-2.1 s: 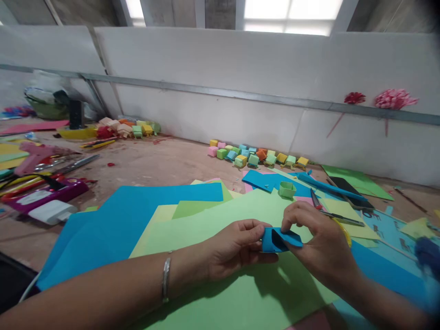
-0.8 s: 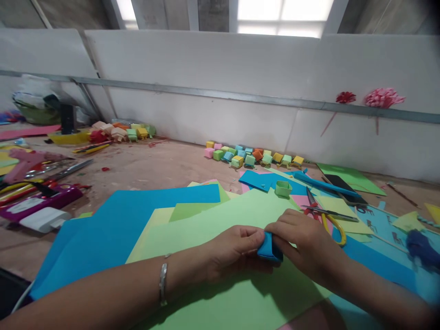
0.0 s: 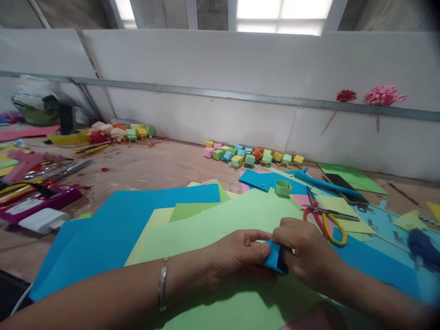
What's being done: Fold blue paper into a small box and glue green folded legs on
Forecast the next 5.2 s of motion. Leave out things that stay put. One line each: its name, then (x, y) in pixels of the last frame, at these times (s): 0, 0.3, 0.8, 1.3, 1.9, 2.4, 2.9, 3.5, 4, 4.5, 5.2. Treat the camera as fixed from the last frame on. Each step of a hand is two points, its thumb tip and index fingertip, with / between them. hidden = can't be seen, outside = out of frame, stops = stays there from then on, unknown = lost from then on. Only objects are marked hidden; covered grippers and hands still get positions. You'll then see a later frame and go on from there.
small blue paper box: (274, 257) (265, 234) (270, 199) (277, 197) stops
light green paper strip: hidden hidden hidden hidden hidden hidden (244, 219) (252, 230) (253, 233) (255, 236) (256, 235)
left hand: (277, 248)/(282, 247) (264, 221)/(271, 230) (248, 212)/(267, 230) (262, 223)/(268, 242) (235, 198)/(242, 195) (237, 224)/(235, 210) (246, 213)/(236, 219) (241, 232)/(240, 231) (237, 230)/(237, 230) (229, 229)/(239, 237) (240, 235)/(238, 236)
right hand: (282, 243)/(281, 258) (275, 226)/(261, 214) (278, 203)/(275, 207) (284, 196)/(281, 199) (287, 206)/(282, 212) outside outside (269, 235)/(268, 235) (273, 229)/(270, 234) (274, 233)/(270, 235) (275, 228)/(272, 237)

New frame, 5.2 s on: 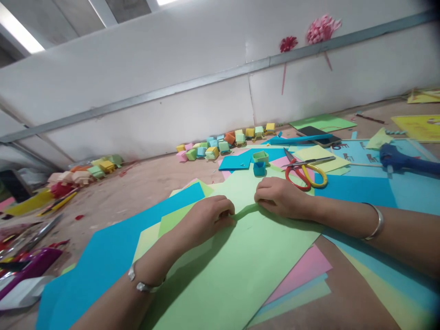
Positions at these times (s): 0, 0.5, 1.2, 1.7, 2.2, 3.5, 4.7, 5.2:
left hand: (230, 218)/(229, 220) (228, 210)/(231, 215) (224, 213)/(229, 220) (220, 215)/(227, 222) (218, 214)/(226, 221) (209, 229)/(206, 241) (231, 220)/(236, 217) (226, 221)/(231, 224)
right hand: (259, 198)/(260, 206) (261, 196)/(260, 204) (260, 194)/(265, 203) (259, 196)/(264, 204) (258, 196)/(266, 206) (275, 213)/(280, 221) (264, 208)/(263, 207) (269, 207)/(268, 206)

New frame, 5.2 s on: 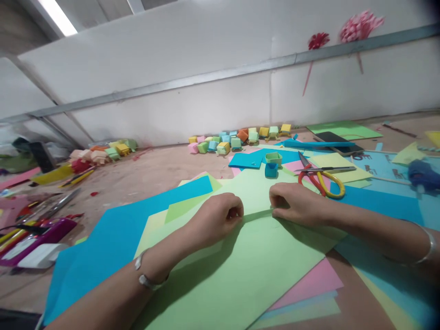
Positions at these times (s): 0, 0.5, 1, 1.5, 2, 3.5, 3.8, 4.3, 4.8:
light green paper strip: (256, 214) (255, 226) (260, 228) (259, 222) (253, 210) (253, 203) (254, 210) (256, 209) (253, 211)
left hand: (232, 218)/(237, 222) (233, 227)/(237, 234) (245, 234)/(250, 230) (247, 229)/(248, 228) (233, 213)/(243, 220) (238, 202)/(236, 213) (234, 210)/(239, 212) (232, 211)/(243, 213) (233, 212)/(249, 211)
right hand: (278, 211)/(277, 210) (283, 215)/(283, 225) (285, 223)/(283, 231) (277, 208)/(276, 217) (275, 203)/(265, 204) (272, 196)/(268, 202) (277, 201)/(277, 208) (276, 200)/(277, 203) (264, 220)/(267, 223)

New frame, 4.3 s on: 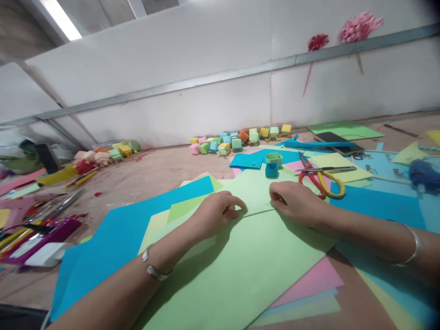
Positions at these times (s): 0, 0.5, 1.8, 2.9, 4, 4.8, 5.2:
light green paper strip: (257, 209) (254, 211) (253, 210) (252, 206) (238, 197) (239, 186) (240, 185)
left hand: (233, 211)/(244, 213) (234, 212)/(250, 211) (269, 263)/(238, 236) (239, 209)/(240, 207) (249, 195)/(245, 204) (259, 211)/(255, 214) (261, 213)/(257, 213)
right hand: (277, 200)/(278, 203) (265, 220)/(268, 223) (272, 224)/(277, 229) (269, 200)/(267, 204) (267, 206)/(248, 211) (257, 213)/(259, 217) (257, 211)/(263, 215)

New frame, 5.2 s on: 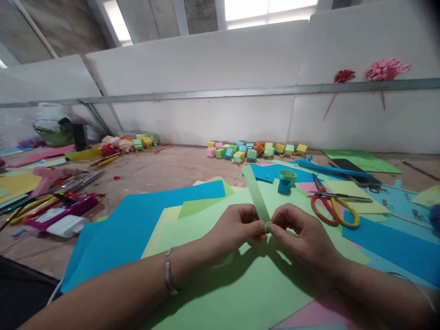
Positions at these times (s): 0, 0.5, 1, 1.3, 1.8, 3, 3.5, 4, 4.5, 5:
light green paper strip: (256, 195) (256, 196) (260, 194) (262, 193) (270, 194) (270, 205) (254, 193) (282, 237) (274, 268) (275, 272)
left hand: (276, 227)/(270, 226) (274, 234)/(270, 226) (269, 226)/(263, 228) (270, 227)/(264, 229) (264, 221)/(262, 222) (265, 222)/(265, 220) (270, 218)/(265, 217) (272, 232)/(268, 226) (275, 231)/(266, 223) (273, 233)/(263, 225)
right hand: (271, 224)/(275, 229) (270, 224)/(275, 225) (268, 222)/(274, 217) (271, 225)/(270, 229) (271, 224)/(271, 223) (278, 219)/(275, 226) (273, 221)/(271, 218) (273, 228)/(272, 228) (277, 224)/(269, 229) (276, 227)/(273, 233)

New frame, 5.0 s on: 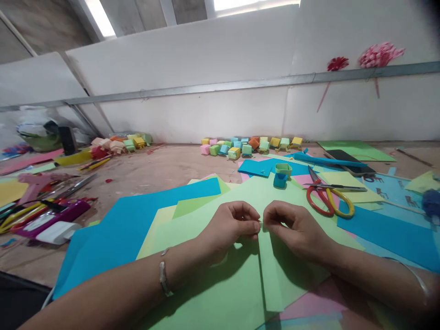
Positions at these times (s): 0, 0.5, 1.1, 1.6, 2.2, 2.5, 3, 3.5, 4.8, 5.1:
light green paper strip: (270, 267) (263, 212) (262, 199) (261, 205) (269, 243) (266, 241) (268, 250) (267, 239) (264, 211) (263, 210)
left hand: (268, 228)/(258, 220) (265, 220)/(256, 213) (265, 223)/(258, 214) (261, 227)/(262, 220) (261, 229)/(259, 223) (260, 224)/(258, 220) (271, 229)/(259, 223) (264, 211)/(252, 207) (266, 223)/(255, 214) (271, 226)/(261, 221)
right hand: (271, 222)/(267, 228) (267, 215)/(267, 221) (261, 220)/(265, 219) (266, 219)/(266, 220) (271, 222)/(264, 221) (271, 219)/(261, 221) (269, 222)/(268, 224) (271, 220)/(261, 220) (262, 218)/(272, 211) (263, 224)/(266, 217)

